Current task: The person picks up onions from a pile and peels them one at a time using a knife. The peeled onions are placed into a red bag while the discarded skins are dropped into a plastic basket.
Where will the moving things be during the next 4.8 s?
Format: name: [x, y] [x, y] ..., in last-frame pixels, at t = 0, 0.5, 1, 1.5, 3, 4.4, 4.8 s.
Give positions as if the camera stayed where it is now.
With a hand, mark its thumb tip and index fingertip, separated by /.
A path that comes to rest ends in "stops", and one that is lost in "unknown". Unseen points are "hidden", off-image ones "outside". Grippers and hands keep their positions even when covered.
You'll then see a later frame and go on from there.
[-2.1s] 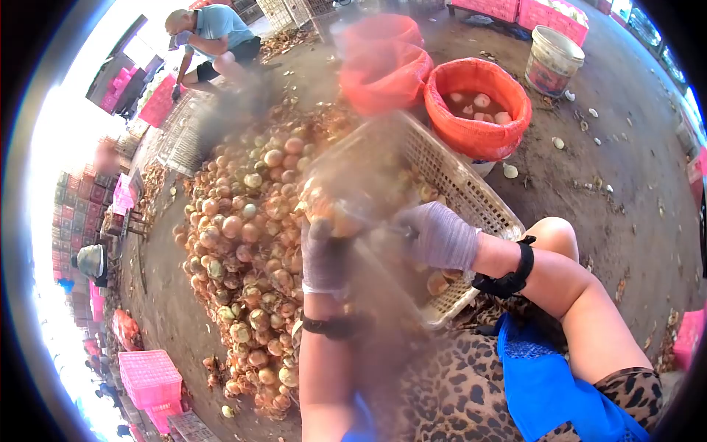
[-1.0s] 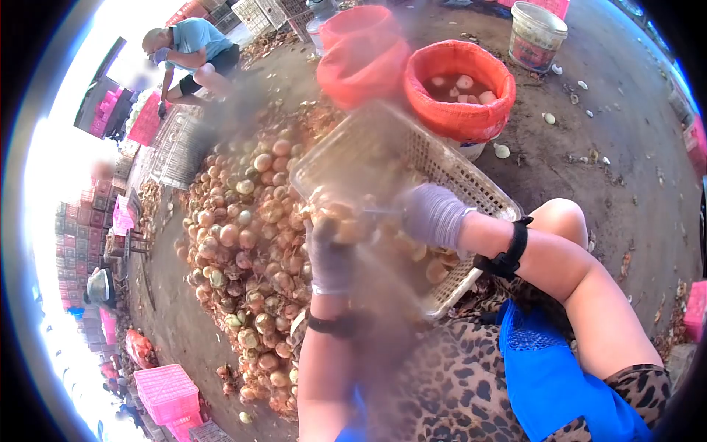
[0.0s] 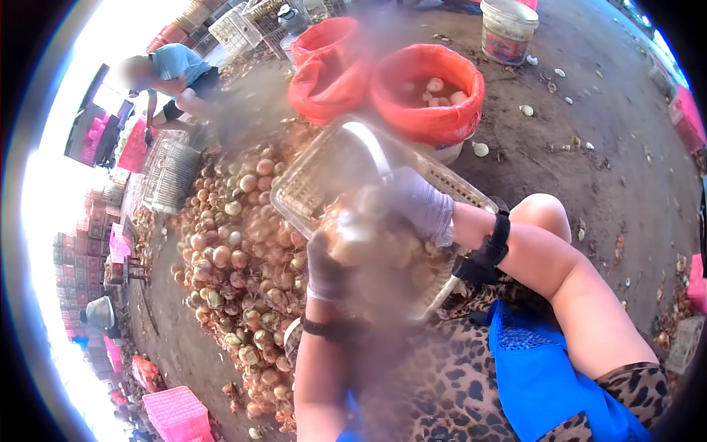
curved peeling knife: [378, 158] [399, 167] [364, 209] [369, 217] [373, 198] [368, 219] [399, 172]
large onion: [347, 232] [326, 229] [329, 229] [334, 234] [328, 231] [351, 230] [328, 227]
left hand: [312, 230]/[354, 211] [297, 232]/[335, 208] [288, 221]/[323, 208] [293, 221]/[328, 210] [294, 224]/[327, 207] [339, 238]/[365, 202] [332, 236]/[326, 205]
right hand: [366, 197]/[365, 205] [401, 191]/[405, 185] [370, 239]/[379, 244] [378, 242]/[384, 248] [365, 233]/[360, 232] [384, 226]/[371, 189] [407, 201]/[407, 192]

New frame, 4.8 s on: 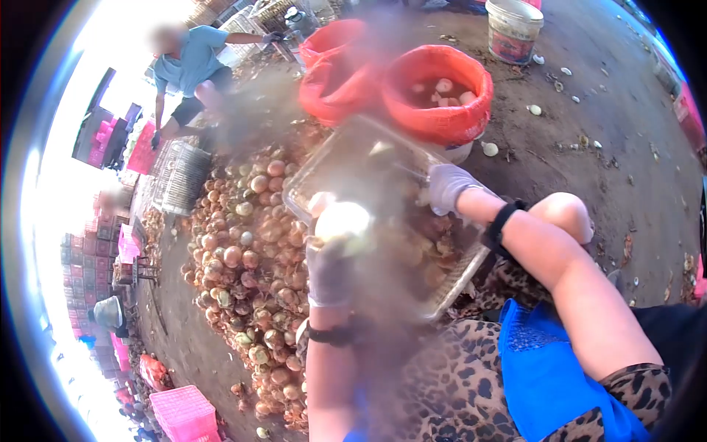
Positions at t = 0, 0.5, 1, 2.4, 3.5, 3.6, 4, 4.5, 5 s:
curved peeling knife: [411, 171] [368, 218] [353, 215] [401, 123] [383, 141] [394, 135] [385, 179] [388, 180] [384, 145]
large onion: [342, 224] [320, 208] [313, 209] [347, 202] [365, 192] [353, 193] [346, 194] [357, 201] [385, 172]
left hand: [347, 232]/[341, 203] [326, 223]/[313, 190] [302, 231]/[320, 191] [351, 205]/[350, 167] [341, 197]/[354, 185] [337, 201]/[349, 183] [310, 196]/[352, 179] [343, 195]/[361, 183] [355, 188]/[345, 185]
right hand: [419, 200]/[419, 191] [377, 233]/[367, 219] [366, 233]/[373, 215] [389, 166]/[381, 149] [378, 187]/[374, 180] [392, 187]/[385, 179] [377, 200]/[373, 190] [383, 207]/[384, 202] [385, 186]/[378, 179]

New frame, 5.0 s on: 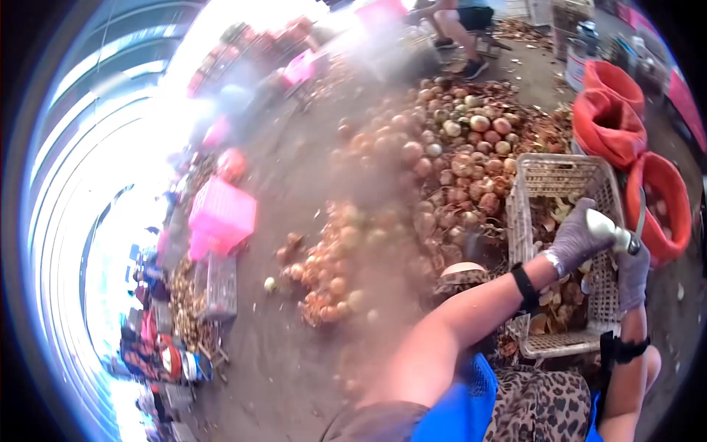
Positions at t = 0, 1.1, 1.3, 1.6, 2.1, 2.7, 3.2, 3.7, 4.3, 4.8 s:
curved peeling knife: [641, 221] [631, 225] [645, 231] [656, 236] [647, 278] [640, 272] [597, 279] [579, 281] [620, 270] [589, 245]
large onion: [600, 227] [609, 237] [615, 239] [600, 235] [572, 231] [665, 224] stops
left hand: [607, 225]/[598, 213] [610, 240]/[598, 219] [612, 240]/[607, 228] [593, 213]/[599, 231] [618, 224]/[627, 237] [597, 144]/[605, 154] [557, 145]/[567, 147] [444, 161]/[457, 166] [422, 313]/[422, 304] [496, 224]/[497, 203]
right hand: [618, 245]/[617, 235] [611, 256]/[606, 244] [619, 252]/[616, 241] [633, 255]/[629, 244] [648, 296]/[645, 295] [627, 287]/[613, 295] [570, 312]/[558, 298] [542, 319]/[539, 293] [602, 286]/[601, 282] [574, 270]/[571, 258]

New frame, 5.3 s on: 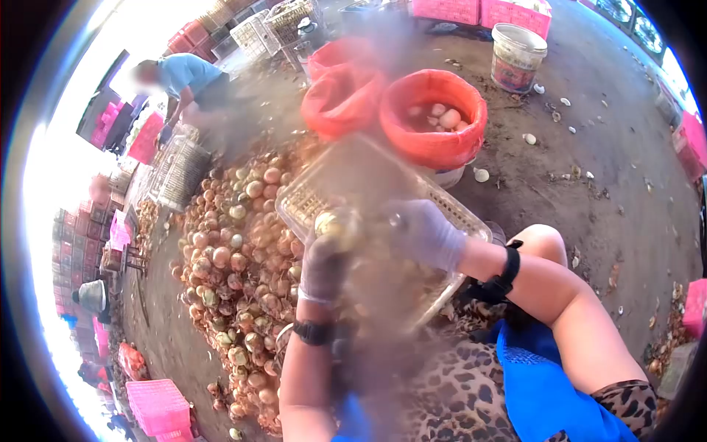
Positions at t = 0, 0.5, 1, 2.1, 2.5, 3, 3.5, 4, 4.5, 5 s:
curved peeling knife: [378, 219] [377, 231] [354, 245] [370, 225] [376, 218] [373, 188] [375, 209] [362, 227] [373, 215] [384, 206]
small onion: [336, 227] [329, 217] [313, 249] hidden hidden [337, 220] [350, 222] [345, 229] [342, 228] [345, 242]
left hand: [310, 226]/[334, 211] [322, 222]/[335, 197] [302, 227]/[325, 214] [344, 236]/[372, 234] [365, 237]/[364, 223] [338, 232]/[336, 204] [350, 224]/[356, 211] [353, 230]/[346, 212] [354, 232]/[341, 209] [351, 247]/[343, 223]
right hand: [377, 231]/[373, 219] [387, 251]/[388, 240] [395, 251]/[392, 245] [381, 242]/[380, 235] [382, 222]/[383, 224] [370, 218]/[366, 219] [375, 223]/[367, 207] [362, 242]/[360, 217] [376, 224]/[366, 203] [396, 226]/[394, 218]

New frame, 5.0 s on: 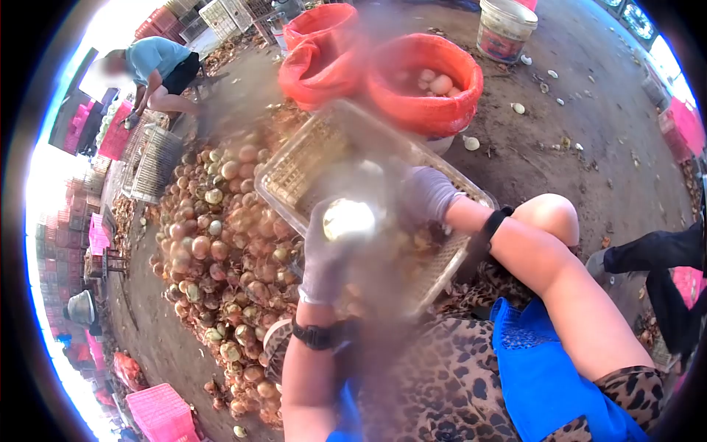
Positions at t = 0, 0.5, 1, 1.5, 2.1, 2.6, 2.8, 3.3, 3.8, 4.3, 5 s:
curved peeling knife: [384, 177] [357, 218] [364, 168] [381, 162] [389, 175] [384, 161] [377, 193] [392, 182] [381, 168] [361, 225] [388, 198]
small onion: [348, 221] [308, 201] [315, 199] [368, 188] [370, 196] [365, 193] [355, 201] [349, 216] [354, 199] [355, 210] [370, 196]
left hand: [356, 227]/[343, 198] [305, 205]/[301, 179] [303, 201]/[318, 179] [383, 204]/[357, 181] [369, 217]/[354, 180] [395, 206]/[373, 171] [375, 208]/[357, 185] [368, 235]/[350, 193] [351, 211]/[357, 168] [378, 217]/[368, 196] [380, 229]/[352, 173]
right hand: [399, 198]/[395, 190] [367, 234]/[356, 213] [371, 207]/[368, 195] [373, 193]/[378, 197] [384, 200]/[374, 191] [386, 200]/[371, 189] [384, 206]/[366, 174] [406, 209]/[396, 198] [373, 214]/[358, 182] [392, 231]/[371, 184] [389, 188]/[370, 195]

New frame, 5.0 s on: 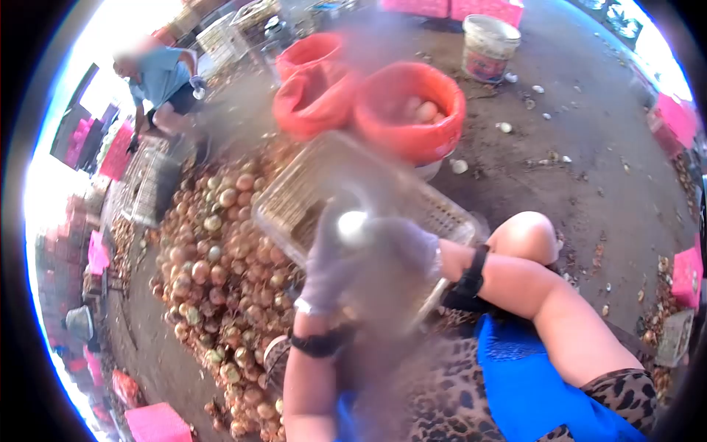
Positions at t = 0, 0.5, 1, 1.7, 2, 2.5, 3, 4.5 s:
curved peeling knife: [370, 227] [393, 155] [385, 225] [324, 253] [323, 217] [385, 171] [368, 225] [348, 243]
large onion: hidden hidden hidden [247, 351] [301, 241] [352, 212] [313, 223] [314, 248]
left hand: [363, 254]/[337, 204] [197, 375]/[191, 368] [298, 399]/[293, 402] [245, 353]/[243, 337] [291, 236]/[279, 227] [343, 238]/[332, 217] [296, 226]/[316, 206] [299, 248]/[314, 229]
right hand: [370, 218]/[354, 224] [390, 176]/[382, 174] [391, 249]/[391, 242] [338, 285]/[336, 276] [322, 236]/[314, 239] [378, 194]/[365, 203] [372, 237]/[373, 233] [383, 264]/[384, 248]

